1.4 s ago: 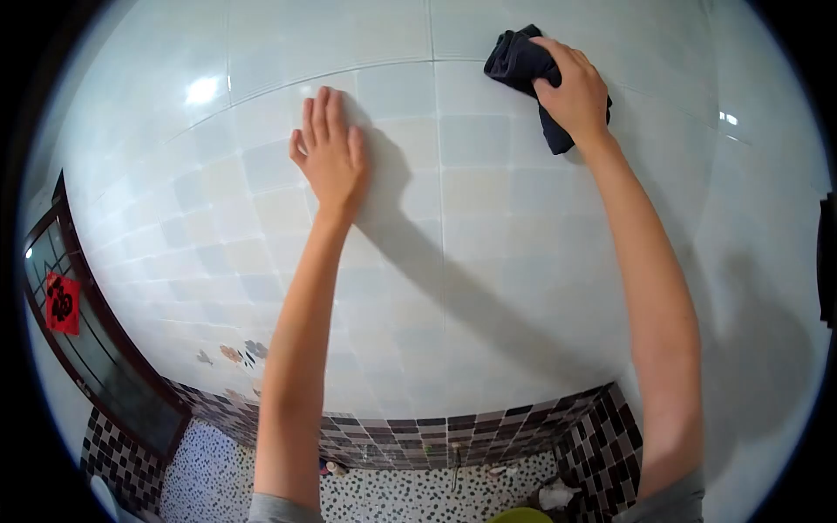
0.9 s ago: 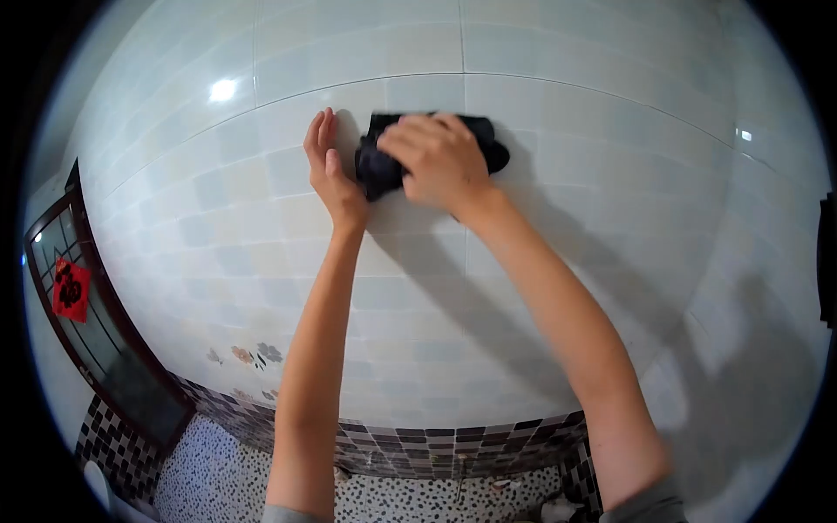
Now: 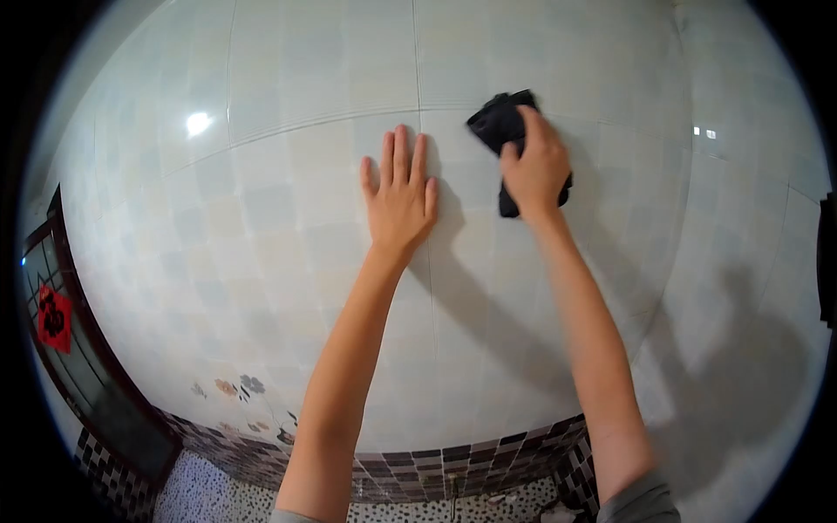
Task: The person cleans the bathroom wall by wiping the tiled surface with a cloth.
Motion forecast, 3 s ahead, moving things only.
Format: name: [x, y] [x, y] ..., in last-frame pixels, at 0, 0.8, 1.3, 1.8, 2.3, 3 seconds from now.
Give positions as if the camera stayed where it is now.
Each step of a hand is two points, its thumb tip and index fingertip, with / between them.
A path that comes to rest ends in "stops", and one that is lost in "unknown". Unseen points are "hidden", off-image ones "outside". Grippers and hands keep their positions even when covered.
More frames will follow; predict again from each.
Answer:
dark cleaning cloth: [515, 144] [598, 162] [487, 173] [572, 165] [506, 191] [447, 313]
left hand: [425, 181]/[415, 136] [423, 177]/[432, 139] [419, 174]/[420, 134] [411, 195]/[417, 155] [404, 200]/[407, 160] [382, 208]/[387, 169]
right hand: [512, 143]/[519, 108] [602, 157]/[618, 133] [469, 185]/[472, 148] [576, 163]/[590, 134] [504, 193]/[506, 151] [438, 324]/[424, 318]

